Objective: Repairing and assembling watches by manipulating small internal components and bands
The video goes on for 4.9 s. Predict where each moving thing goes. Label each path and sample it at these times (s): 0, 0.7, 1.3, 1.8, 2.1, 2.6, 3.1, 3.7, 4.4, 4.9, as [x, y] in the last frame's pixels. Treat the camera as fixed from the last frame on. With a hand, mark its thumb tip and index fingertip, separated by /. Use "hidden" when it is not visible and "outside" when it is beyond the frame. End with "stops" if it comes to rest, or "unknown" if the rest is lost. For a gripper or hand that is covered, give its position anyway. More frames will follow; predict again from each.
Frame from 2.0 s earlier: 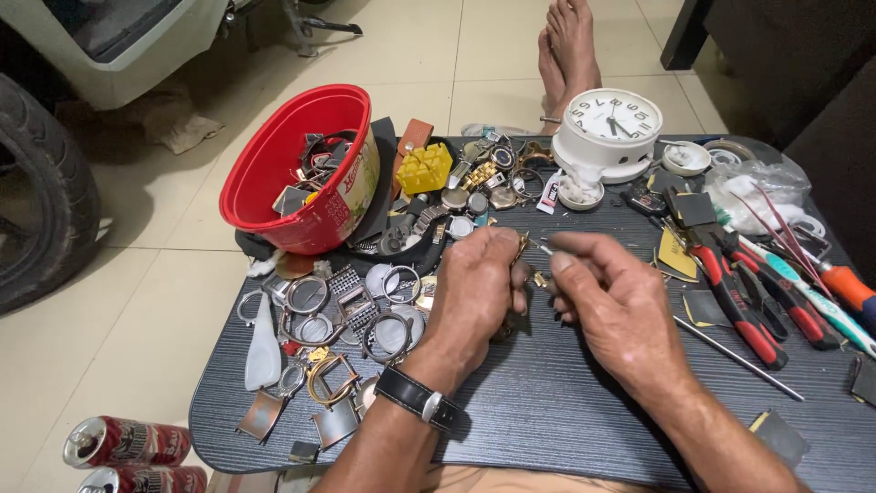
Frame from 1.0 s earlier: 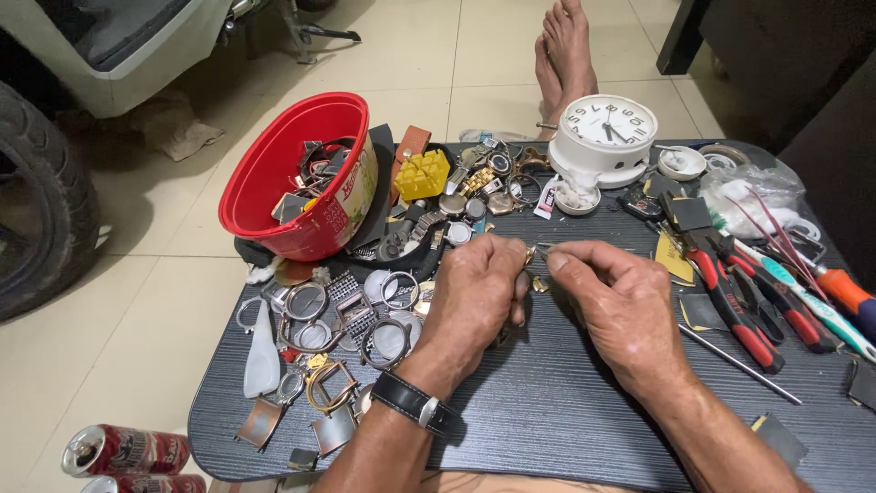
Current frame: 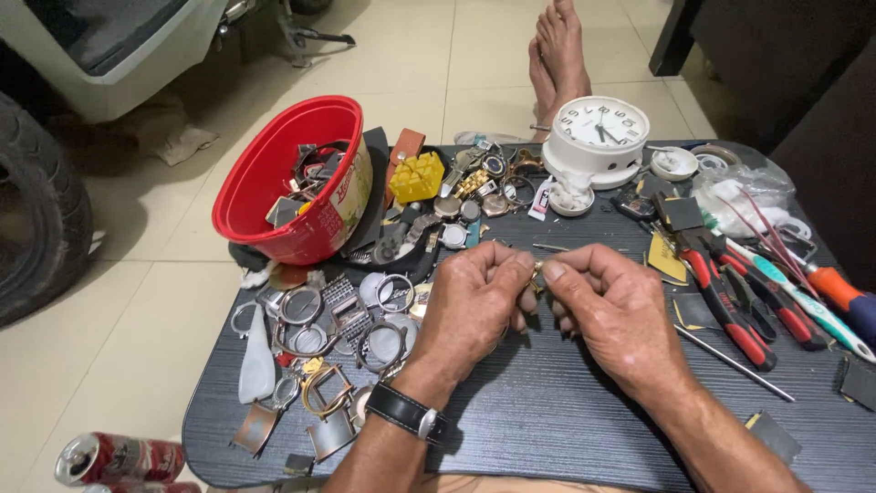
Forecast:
gold metal-band wristwatch: [532, 285] [526, 289] [529, 289] [529, 288] [533, 285] [536, 286] [527, 289] [523, 302] stops
right hand: [551, 274]/[545, 280] [552, 278]/[545, 278] [554, 279]/[547, 281] [554, 276]/[546, 280] [554, 279]/[548, 284] [553, 281]/[554, 287] [567, 281]/[567, 282] [589, 313]/[595, 315] [559, 289]/[550, 283] [558, 269]/[542, 278]

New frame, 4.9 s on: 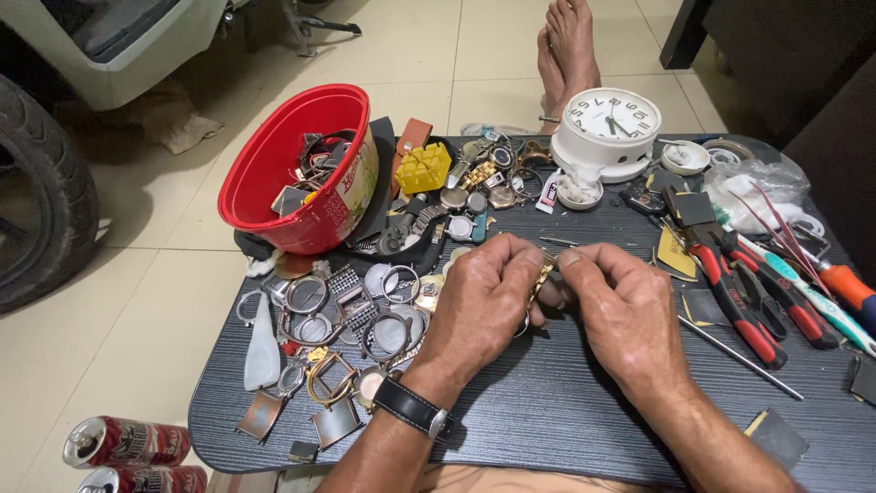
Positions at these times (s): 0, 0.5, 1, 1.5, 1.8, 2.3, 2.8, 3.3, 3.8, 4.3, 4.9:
gold metal-band wristwatch: [532, 297] [524, 315] [542, 326] [534, 322] [488, 385] [486, 378] [487, 374] [484, 377] stops
red and black combination pliers: [731, 281] [731, 281] [731, 281] [710, 256] [712, 251] [729, 278] [631, 350] [632, 353] [635, 355] [625, 356] [625, 356]
left hand: [530, 258]/[547, 274] [542, 255]/[546, 242] [555, 272]/[543, 263] [530, 251]/[538, 254] [528, 249]/[532, 252] [525, 250]/[532, 240] [514, 251]/[524, 230] [516, 256]/[527, 232] [515, 258]/[532, 236] [524, 259]/[523, 230] [525, 255]/[526, 240]
right hand: [566, 261]/[549, 270] [558, 255]/[551, 261] [603, 269]/[612, 247] [689, 281]/[755, 242] [705, 274]/[758, 235] [749, 245]/[696, 223] [657, 365]/[598, 303] [649, 360]/[596, 309] [650, 360]/[596, 310] [600, 351]/[565, 331] [605, 354]/[566, 334]

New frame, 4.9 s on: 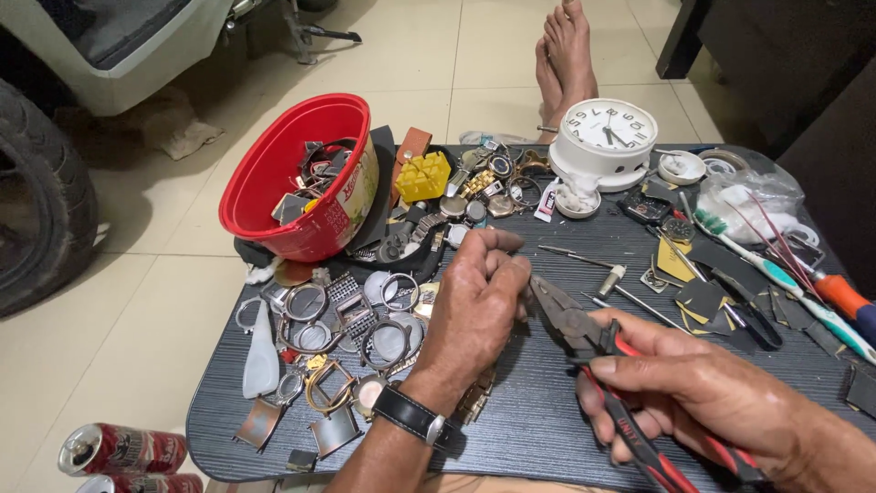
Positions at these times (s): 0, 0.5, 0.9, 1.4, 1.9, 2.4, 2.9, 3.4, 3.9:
gold metal-band wristwatch: [479, 390] [487, 373] [534, 293] [501, 317] [501, 324] [507, 323] [510, 332] [516, 336] [517, 339]
red and black combination pliers: [620, 366] [662, 335] [682, 265] [698, 281] stops
left hand: [522, 264]/[522, 249] [532, 276]/[521, 251] [525, 265]/[510, 226] [497, 241]/[514, 243] [493, 245]/[511, 247] [500, 251]/[509, 251] [524, 266]/[531, 265] [536, 280]/[548, 284] [537, 281]/[548, 287]
right hand: [601, 362]/[563, 341] [651, 327]/[616, 282] [670, 285]/[690, 242] [618, 293]/[629, 290] [554, 298]/[549, 286] [551, 290]/[553, 288] [563, 265]/[566, 246] [554, 270]/[550, 251] [559, 275]/[551, 258]

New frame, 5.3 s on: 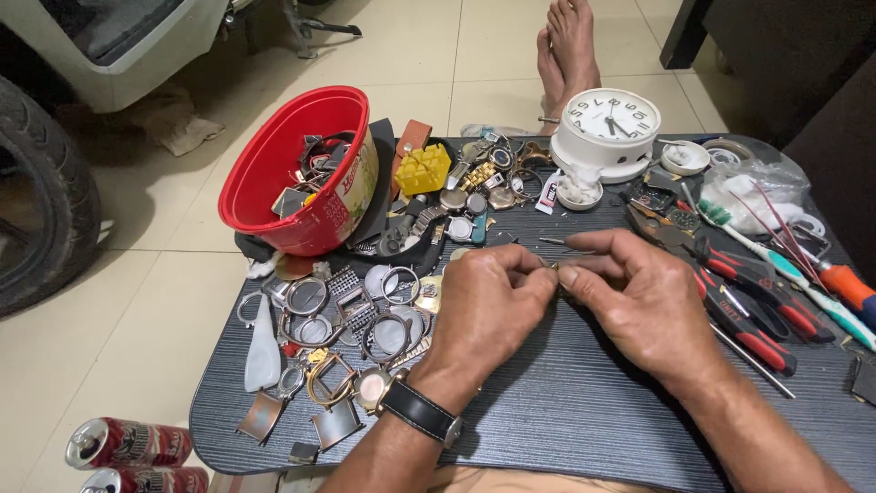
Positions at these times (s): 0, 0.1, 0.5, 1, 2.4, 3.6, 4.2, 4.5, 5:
gold metal-band wristwatch: [554, 274] [554, 276] [554, 276] [559, 279] [563, 287] stops
small watchmaker's hammer: [723, 336] [723, 336] [723, 336] [723, 336] [643, 266] [607, 268] [592, 285] [605, 272] [588, 289]
left hand: [542, 280]/[544, 284] [541, 283]/[544, 289] [542, 289]/[545, 286] [547, 287]/[542, 294] [550, 294]/[548, 293] stops
right hand: [570, 283]/[572, 247] [570, 287]/[571, 249] [568, 296]/[565, 254] [576, 286]/[573, 266] [669, 292]/[687, 295] [631, 292]/[637, 287] [621, 298]/[629, 298] [627, 292]/[631, 291] [613, 307]/[621, 315]

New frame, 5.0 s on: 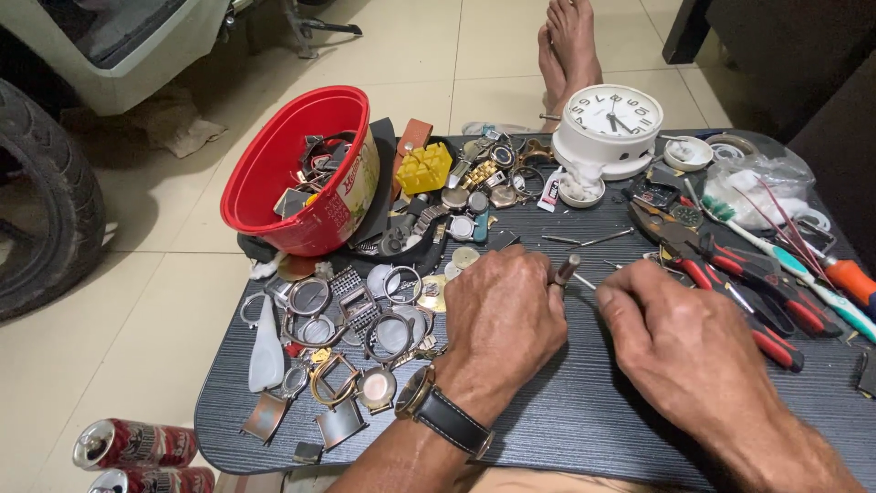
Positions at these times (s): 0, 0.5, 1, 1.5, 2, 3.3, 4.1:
gold metal-band wristwatch: [560, 288] [560, 288] [558, 282] [556, 284] [557, 281] [562, 278] [541, 310]
small watchmaker's hammer: [586, 282] [587, 282] [592, 262] [588, 279] [593, 268] [640, 244] [746, 351]
left hand: [548, 290]/[539, 294] [550, 291]/[537, 298] [547, 292]/[535, 298] [549, 294]/[542, 294] [545, 293]/[539, 291] [541, 285]/[556, 281] [541, 241]/[548, 239]
right hand: [613, 302]/[621, 310] [610, 300]/[616, 307] [617, 286]/[617, 289] [611, 297]/[618, 311] [618, 291]/[621, 296] [667, 257]/[676, 263] [557, 289]/[555, 265]

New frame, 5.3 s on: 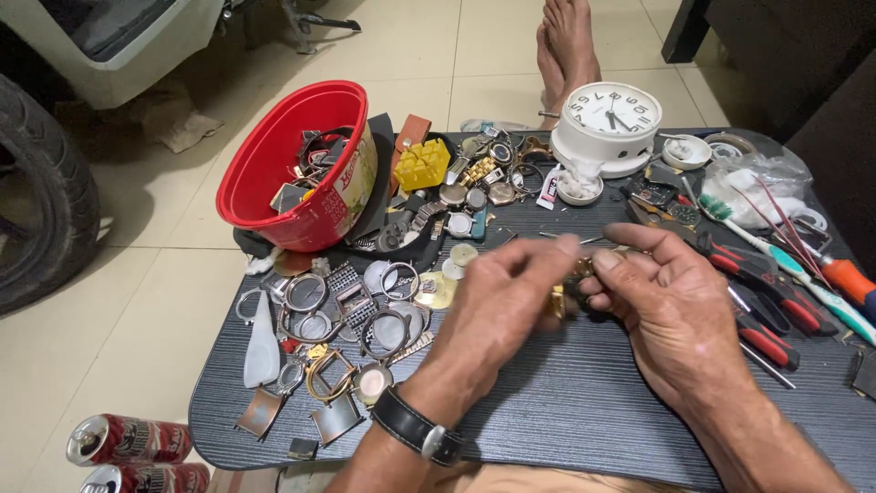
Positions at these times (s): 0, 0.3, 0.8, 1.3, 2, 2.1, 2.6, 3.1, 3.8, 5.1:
gold metal-band wristwatch: [568, 285] [569, 276] [477, 164] [501, 156] [492, 167] stops
small watchmaker's hammer: [760, 360] [760, 360] [760, 360] [760, 360] [760, 360] [638, 261] [623, 260] [633, 269] [697, 218] [767, 269]
small metal pin punch: [623, 279] [623, 279] [623, 279] [623, 279] [623, 279] [623, 279] [623, 279] [623, 279] [623, 279] [598, 271]
small dark rectangular piece: [501, 237] [501, 237] [501, 237] [501, 237] [504, 243] [508, 244] [521, 245] [531, 254] stops
left hand: [574, 250]/[577, 261] [557, 259]/[565, 274] [493, 193]/[488, 127] [490, 182]/[494, 147] [503, 259]/[497, 253] [504, 255]/[495, 257] [514, 256]/[509, 266] [533, 267]/[522, 272] [535, 265]/[523, 268] [457, 268]/[439, 264]
right hand: [609, 263]/[610, 230] [600, 264]/[603, 246] [588, 270]/[583, 258] [575, 280]/[570, 270] [655, 281]/[672, 279] [652, 281]/[667, 285] [637, 293]/[638, 285] [657, 273]/[676, 279] [715, 230]/[734, 248] [611, 291]/[628, 306]

